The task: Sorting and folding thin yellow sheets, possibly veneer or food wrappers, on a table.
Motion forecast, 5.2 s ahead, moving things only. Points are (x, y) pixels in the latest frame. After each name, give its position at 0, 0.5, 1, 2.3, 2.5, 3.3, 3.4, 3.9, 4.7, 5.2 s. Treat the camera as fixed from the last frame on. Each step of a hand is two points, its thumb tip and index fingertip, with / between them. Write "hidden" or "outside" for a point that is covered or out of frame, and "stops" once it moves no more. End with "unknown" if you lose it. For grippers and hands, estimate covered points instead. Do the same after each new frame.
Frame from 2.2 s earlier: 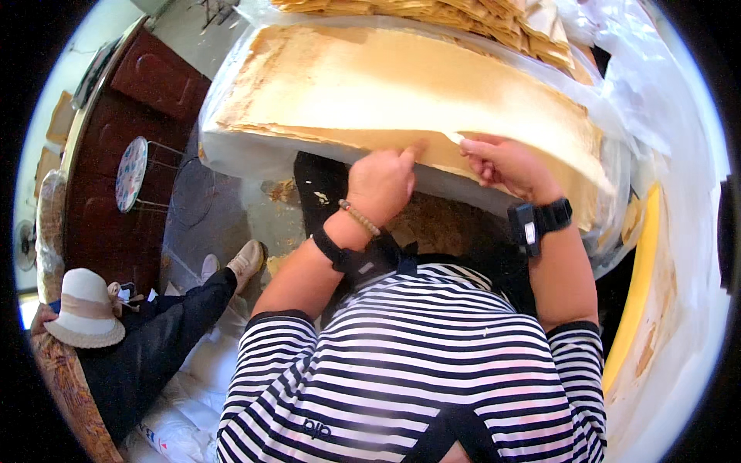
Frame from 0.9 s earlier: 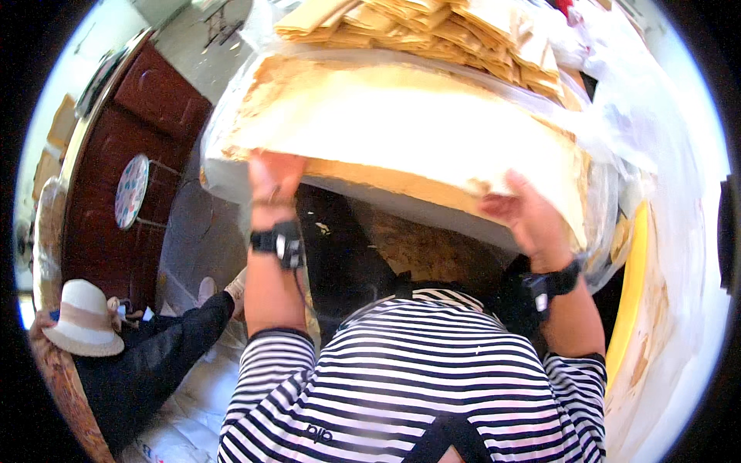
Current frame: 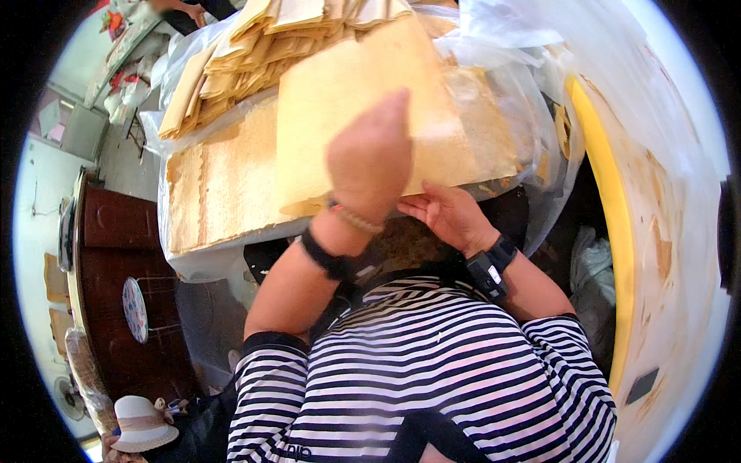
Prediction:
thin yellow sheet: (353, 98) (398, 126) (388, 133) (302, 145) (301, 142) (328, 169) (327, 168) (336, 162) (337, 155) (271, 84)
left hand: (393, 123)/(400, 93) (454, 174)/(461, 148) (413, 190)/(431, 170) (284, 182)/(282, 187) (282, 182)/(285, 186) (295, 222)/(299, 208) (281, 198)/(288, 191) (279, 169)/(272, 183) (356, 186)/(331, 142) (230, 137)/(235, 110)
right hand: (429, 175)/(408, 171) (455, 192)/(441, 177) (443, 199)/(427, 190) (366, 160)/(346, 134) (353, 181)/(324, 159) (415, 166)/(408, 158) (410, 143)/(410, 146) (392, 113)/(408, 125) (350, 161)/(343, 131) (425, 119)/(420, 91)

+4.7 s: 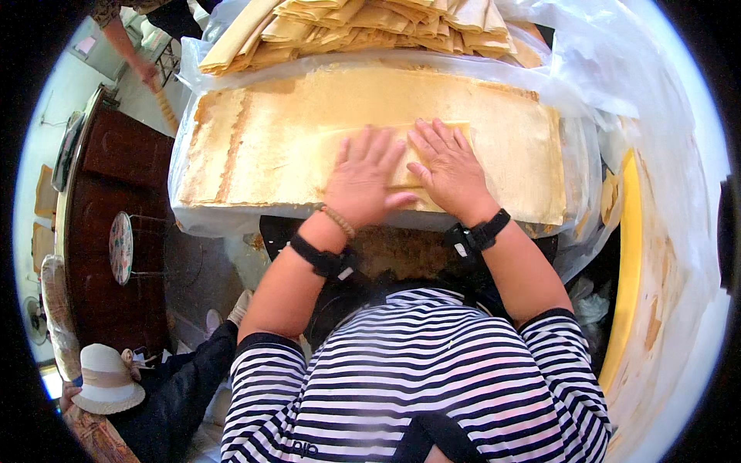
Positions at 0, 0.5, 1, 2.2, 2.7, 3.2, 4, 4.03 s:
thin yellow sheet: (403, 153) (374, 62) (241, 23) (231, 35) stops
thin yellow sheet: (359, 102) (359, 102) (359, 102) (437, 148) (442, 150) (436, 139) (409, 142) (403, 147)
left hand: (408, 189)/(395, 136) (291, 97)/(307, 69) (253, 43)/(242, 40) (518, 205)/(522, 194) (521, 186)/(511, 183) (510, 147)/(504, 146) (504, 247)/(517, 238) (493, 249)/(505, 240)
right hand: (409, 162)/(409, 128) (494, 144)/(497, 115) (493, 164)/(493, 139) (558, 229)/(545, 217) (527, 227)/(521, 202) (525, 206)/(528, 189) (505, 184)/(489, 182) (507, 179)/(489, 180)

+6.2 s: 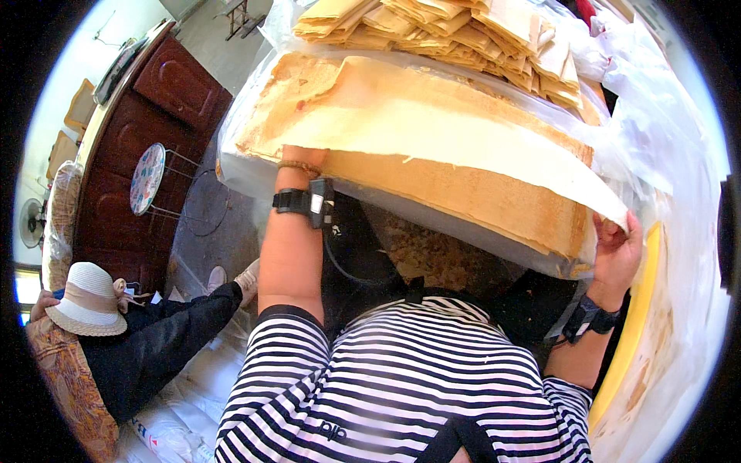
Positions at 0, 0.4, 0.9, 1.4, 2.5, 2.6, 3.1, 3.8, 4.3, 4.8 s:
thin yellow sheet: (446, 122) (451, 136) (467, 172) (496, 179) (587, 216) (588, 216) (485, 185) (482, 175) (483, 150) (491, 144)
left hand: (316, 113)/(322, 96) (325, 80)/(344, 88) (281, 147)/(279, 147) (299, 147)/(305, 154) (530, 250)/(553, 238) (527, 245)/(549, 237) (383, 196)/(418, 208) (395, 180)/(420, 176) (414, 151)/(403, 146) (440, 178)/(456, 154)
right hand: (631, 206)/(619, 197) (624, 227)/(615, 227) (573, 253)/(563, 248) (569, 259)/(559, 254) (544, 262)/(532, 247) (540, 266)/(526, 252) (548, 260)/(554, 216) (518, 226)/(509, 210) (517, 170)/(523, 175) (508, 171)/(518, 142)

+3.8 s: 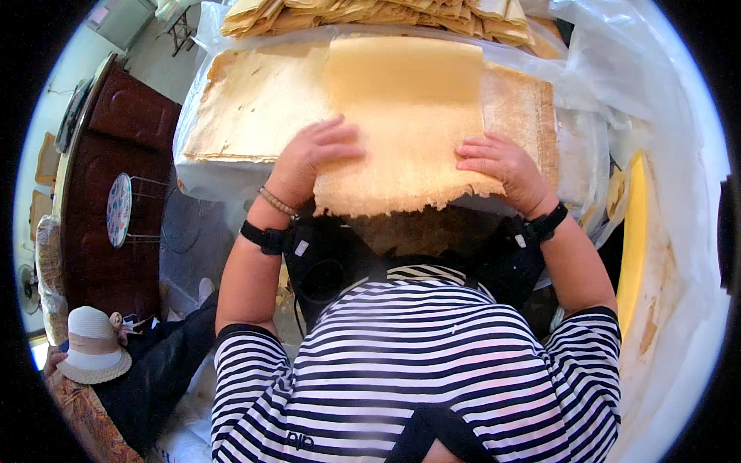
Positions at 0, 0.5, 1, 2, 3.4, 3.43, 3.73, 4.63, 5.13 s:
thin yellow sheet: (403, 125) (408, 100) (410, 95) (410, 131) outside outside outside outside outside
thin yellow sheet: (266, 104) (266, 104) (266, 104) (266, 104) (266, 104) (266, 104) (266, 104) (461, 121) (533, 105)
left hand: (336, 155)/(360, 145) (352, 121)/(341, 119) (385, 142)/(396, 114) (340, 112)/(331, 125) (251, 10)/outside outside (261, 7)/(253, 5) (494, 169)/(495, 161) (496, 49)/(483, 56)
right hand: (479, 175)/(465, 160) (467, 116)/(477, 121) (457, 120)/(460, 86) (473, 110)/(476, 115) (514, 153)/(517, 126) (514, 153)/(517, 126) (502, 143)/(506, 119) (559, 218)/(545, 205) (484, 174)/(486, 157)

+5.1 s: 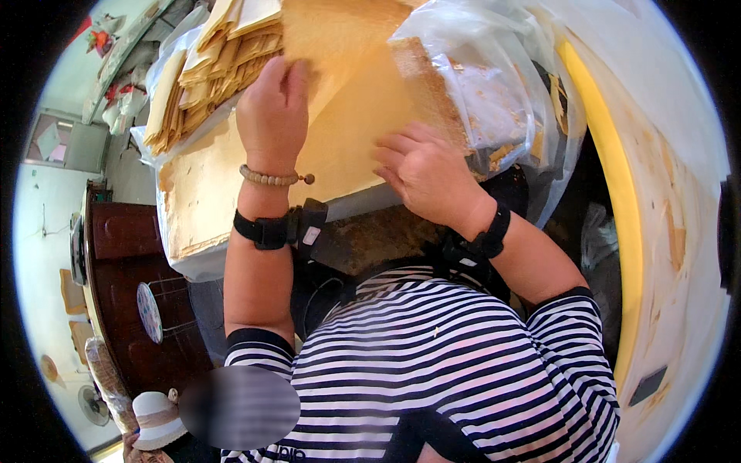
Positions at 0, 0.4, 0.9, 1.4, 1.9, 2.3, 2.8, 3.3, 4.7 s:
thin yellow sheet: (336, 98) (199, 181) (237, 192) (240, 203) (243, 187) (276, 87) (367, 121) (360, 131) (251, 177)
left hand: (308, 61)/(306, 73) (351, 103)/(355, 94) (372, 183)/(373, 162) (213, 255)/(226, 255) (171, 224)/(180, 213) (313, 117)/(313, 91) (431, 174)/(415, 147) (398, 185)/(416, 160) (263, 214)/(268, 205)
right hand: (384, 171)/(382, 152) (359, 121)/(353, 106) (378, 186)/(364, 162) (457, 144)/(447, 139) (426, 141)/(416, 135) (395, 162)/(383, 157) (389, 200)/(377, 186) (393, 203)/(381, 189) (368, 157)/(364, 153)

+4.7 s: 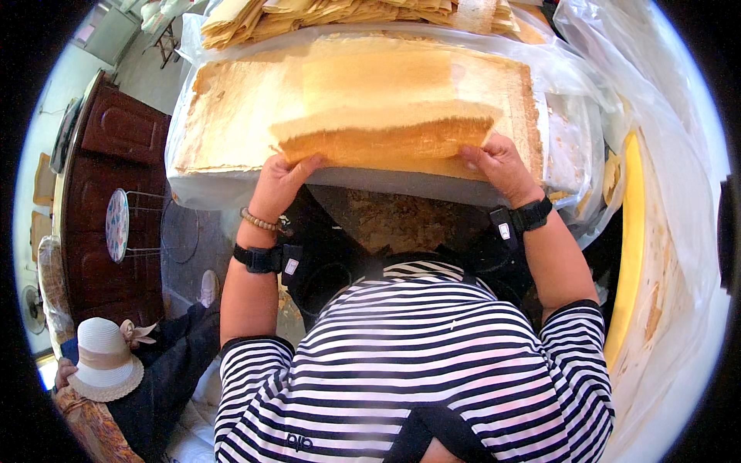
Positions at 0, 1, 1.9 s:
left hand: (321, 157)/(325, 150) (344, 136)/(344, 100) (325, 118)/(306, 122)
right hand: (457, 147)/(451, 142) (423, 147)/(405, 111) (448, 99)/(462, 109)

